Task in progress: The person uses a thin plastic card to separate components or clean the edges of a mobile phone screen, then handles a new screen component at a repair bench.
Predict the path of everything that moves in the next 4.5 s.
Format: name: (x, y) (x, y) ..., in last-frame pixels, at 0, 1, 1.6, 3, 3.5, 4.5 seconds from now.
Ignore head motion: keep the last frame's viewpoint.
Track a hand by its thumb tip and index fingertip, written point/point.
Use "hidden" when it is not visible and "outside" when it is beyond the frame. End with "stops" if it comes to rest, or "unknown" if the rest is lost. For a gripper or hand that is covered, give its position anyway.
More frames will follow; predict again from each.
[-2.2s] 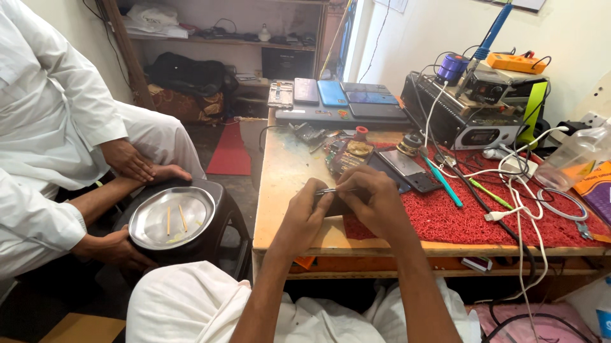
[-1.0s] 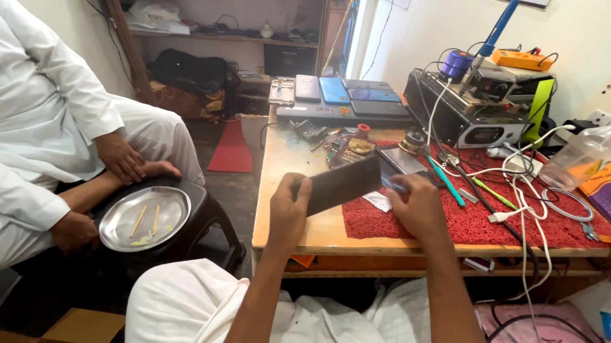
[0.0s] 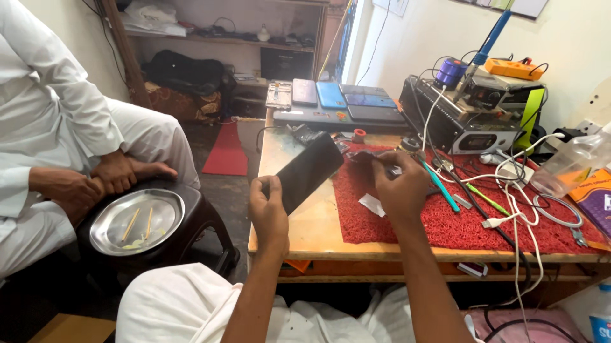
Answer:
black smartphone: (305, 172) (324, 196) (324, 198) (324, 176) (321, 194) (332, 192)
thin dark plastic card: (365, 171) (335, 174) hidden (363, 214) (376, 220) hidden
left hand: (274, 177)/(279, 182) (296, 185)/(298, 191) (297, 185)/(300, 191) (282, 184)/(292, 182) (320, 181)/(320, 174) (333, 190)/(328, 180)
right hand: (377, 161)/(380, 159) (344, 174)/(336, 174) (343, 176)/(340, 177) (337, 172)/(341, 169) (332, 197)/(329, 184) (401, 163)/(399, 157)

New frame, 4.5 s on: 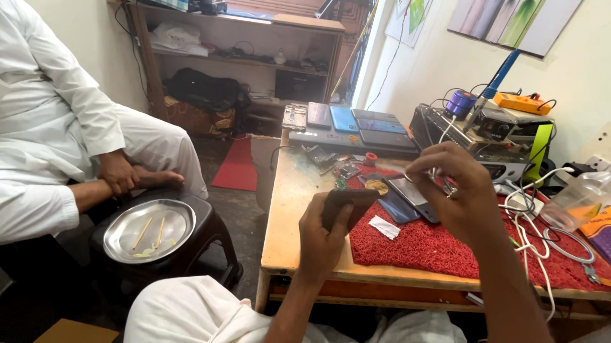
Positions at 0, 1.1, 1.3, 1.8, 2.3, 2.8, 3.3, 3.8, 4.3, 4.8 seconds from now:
right hand: (417, 184)/(415, 178) (399, 204)/(390, 194) (396, 205)/(392, 195) (393, 199)/(388, 184) (396, 200)/(391, 186) (389, 203)/(384, 192) (385, 202)/(382, 186) (381, 210)/(366, 191) (388, 204)/(371, 184) (384, 198)/(371, 185)

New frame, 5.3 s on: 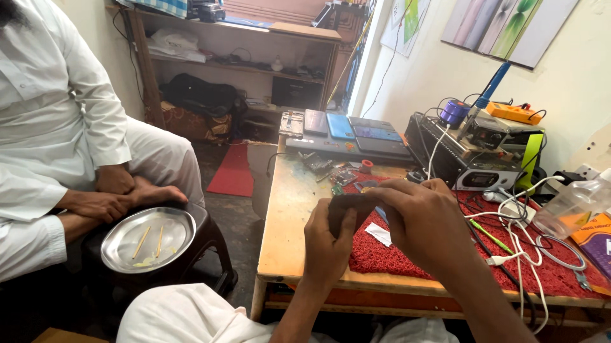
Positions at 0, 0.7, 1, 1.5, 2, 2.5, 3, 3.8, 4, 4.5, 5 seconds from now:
black smartphone: (350, 211) (351, 210) (352, 209) (352, 207) (352, 207) (354, 222) (349, 232) (355, 228) (358, 227) (361, 224) (362, 224)
thin dark plastic card: hidden hidden hidden hidden hidden (390, 238) (377, 249) (385, 257) (385, 257) (392, 256) (407, 255)
left hand: (352, 210)/(346, 205) (352, 213)/(346, 207) (351, 210)/(344, 207) (351, 210)/(343, 203) (349, 210)/(341, 205) (353, 225)/(346, 218) (347, 234)/(339, 229) (346, 233)/(346, 226) stops
right hand: (384, 205)/(370, 194) (385, 210)/(368, 192) (384, 206)/(369, 192) (380, 194)/(368, 184) (380, 198)/(374, 186) (388, 224)/(389, 210) (379, 236)/(384, 222) (390, 242)/(393, 225) (391, 235)/(394, 220) stops

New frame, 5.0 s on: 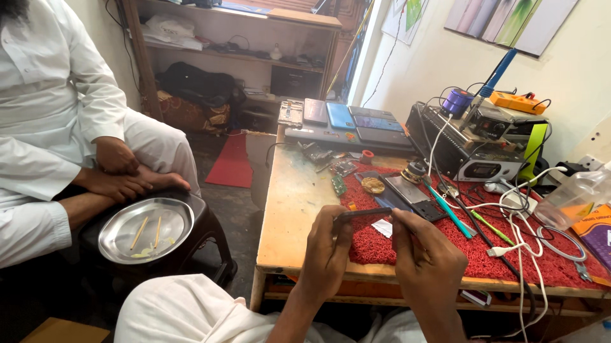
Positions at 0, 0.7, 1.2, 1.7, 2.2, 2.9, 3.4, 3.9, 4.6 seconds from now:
black smartphone: (363, 215) (363, 214) (361, 214) (354, 218) (349, 213) (357, 202) (355, 202) (351, 201) (353, 197)
left hand: (347, 221)/(350, 216) (347, 221)/(350, 218) (346, 217)/(350, 217) (361, 217)/(349, 214) (356, 210)/(346, 212) (371, 209)/(371, 195) (367, 200)/(364, 188) (365, 194)/(364, 181) (365, 187)/(363, 176)
right hand: (396, 224)/(399, 210) (397, 222)/(396, 208) (390, 219)/(389, 207) (387, 223)/(388, 212) (378, 224)/(381, 212) (386, 213)/(388, 204) (380, 207)/(381, 199) (374, 207)/(375, 197) (370, 212)/(370, 206)

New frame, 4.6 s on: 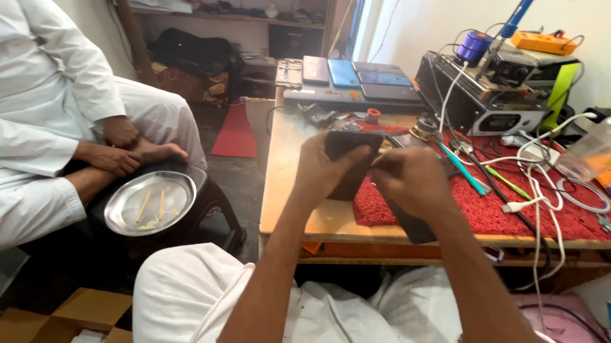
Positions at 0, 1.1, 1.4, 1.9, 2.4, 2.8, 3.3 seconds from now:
black smartphone: (351, 164) (335, 160) (320, 156) (311, 165) (305, 201) (304, 190) (303, 190)
thin dark plastic card: (409, 212) (413, 230) (411, 228) (423, 213) (430, 180) (424, 164) (368, 169)
left hand: (364, 152)/(362, 140) (349, 142)/(347, 131) (325, 134)/(321, 126) (302, 148)/(300, 138) (355, 187)/(344, 175) (342, 191)/(331, 189) (343, 192)/(335, 186)
right hand: (371, 179)/(371, 173) (358, 193)/(356, 189) (356, 193)/(357, 187) (351, 198)/(349, 184) (364, 187)/(362, 184) (359, 179)/(356, 178) (365, 178)/(353, 179)

